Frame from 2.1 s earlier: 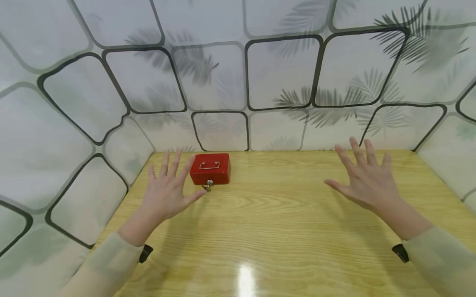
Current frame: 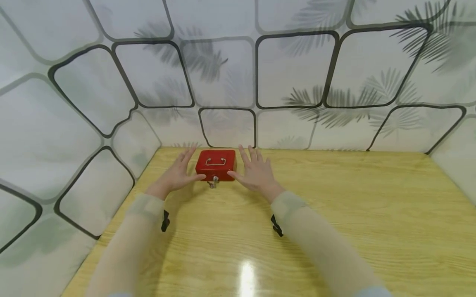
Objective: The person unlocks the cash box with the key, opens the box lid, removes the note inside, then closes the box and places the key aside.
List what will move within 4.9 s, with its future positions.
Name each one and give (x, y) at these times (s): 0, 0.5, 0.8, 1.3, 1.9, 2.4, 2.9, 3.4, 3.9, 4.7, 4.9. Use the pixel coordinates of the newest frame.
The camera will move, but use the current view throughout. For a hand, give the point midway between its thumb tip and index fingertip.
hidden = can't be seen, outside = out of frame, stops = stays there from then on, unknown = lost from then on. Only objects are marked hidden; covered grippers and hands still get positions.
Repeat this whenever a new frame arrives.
red metal cash box: (216, 165) (215, 165) (216, 165) (218, 165) (233, 169) (252, 172) (268, 175) (281, 179) (287, 182) stops
left hand: (200, 160) (203, 163) (203, 165) (205, 166) (219, 172) (236, 175) (252, 178) (264, 181) (269, 183) (275, 179) (275, 180)
right hand: (233, 159) (227, 165) (228, 165) (231, 165) (246, 170) (264, 173) (282, 177) (296, 182) (302, 185) stops

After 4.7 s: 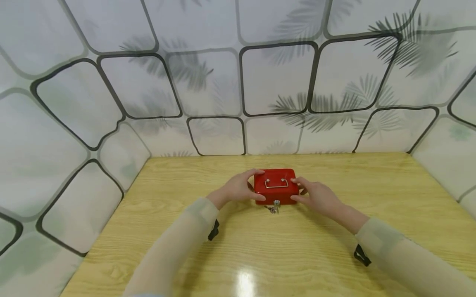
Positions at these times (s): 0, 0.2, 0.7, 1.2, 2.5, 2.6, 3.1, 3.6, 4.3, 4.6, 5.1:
right hand: (292, 190) (292, 189) (291, 194) (277, 212) (275, 210) (275, 210) (277, 210) (278, 211) (279, 210) (278, 210) (285, 209)

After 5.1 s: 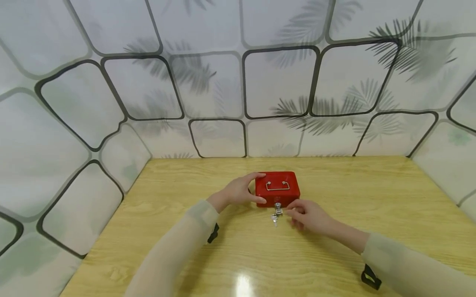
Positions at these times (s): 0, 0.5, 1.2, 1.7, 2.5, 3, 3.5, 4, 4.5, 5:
left hand: (266, 187) (266, 187) (265, 187) (266, 187) (265, 182) (266, 173) (264, 167) (262, 160) (262, 154) (261, 153)
right hand: (286, 211) (305, 180) (292, 182) (286, 186) (287, 182) (288, 174) (288, 171) (290, 165) (290, 159) (289, 157)

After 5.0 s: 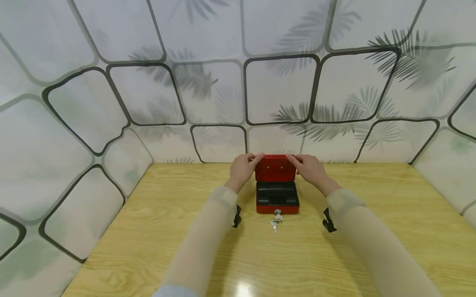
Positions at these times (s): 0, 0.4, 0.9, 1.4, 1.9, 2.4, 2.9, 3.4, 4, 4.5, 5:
black plastic coin tray: (277, 194) (277, 194) (277, 194) (277, 194) (277, 194) (273, 194) (275, 194) (276, 194) (277, 191) (286, 184) (312, 187)
left hand: (261, 158) (258, 159) (252, 173) (258, 191) (259, 195) unknown
right hand: (289, 163) (294, 156) (305, 162) (288, 179) (274, 191) (275, 196) (276, 197) (276, 198) (278, 193) (289, 188) (314, 191)

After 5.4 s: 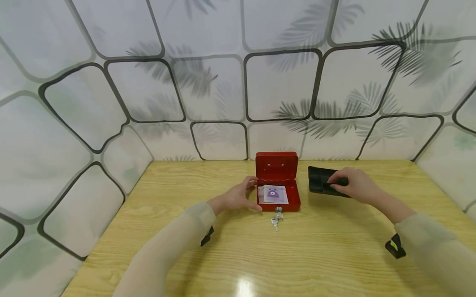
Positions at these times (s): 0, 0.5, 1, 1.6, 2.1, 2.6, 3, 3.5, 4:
right hand: (329, 186) (329, 183) (328, 184) (328, 185) (326, 179) (305, 184) (288, 189) (276, 191) (273, 191)

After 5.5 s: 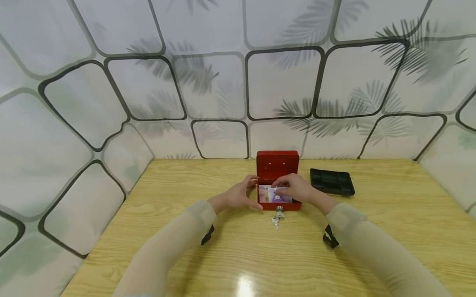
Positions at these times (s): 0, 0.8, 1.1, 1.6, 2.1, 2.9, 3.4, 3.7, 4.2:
folded purple banknote: (280, 195) (297, 181) (315, 187) (327, 202) (326, 209) (323, 211) stops
right hand: (273, 190) (292, 171) (308, 176) (319, 191) (318, 200) (313, 199) (291, 187) (278, 189) (273, 190)

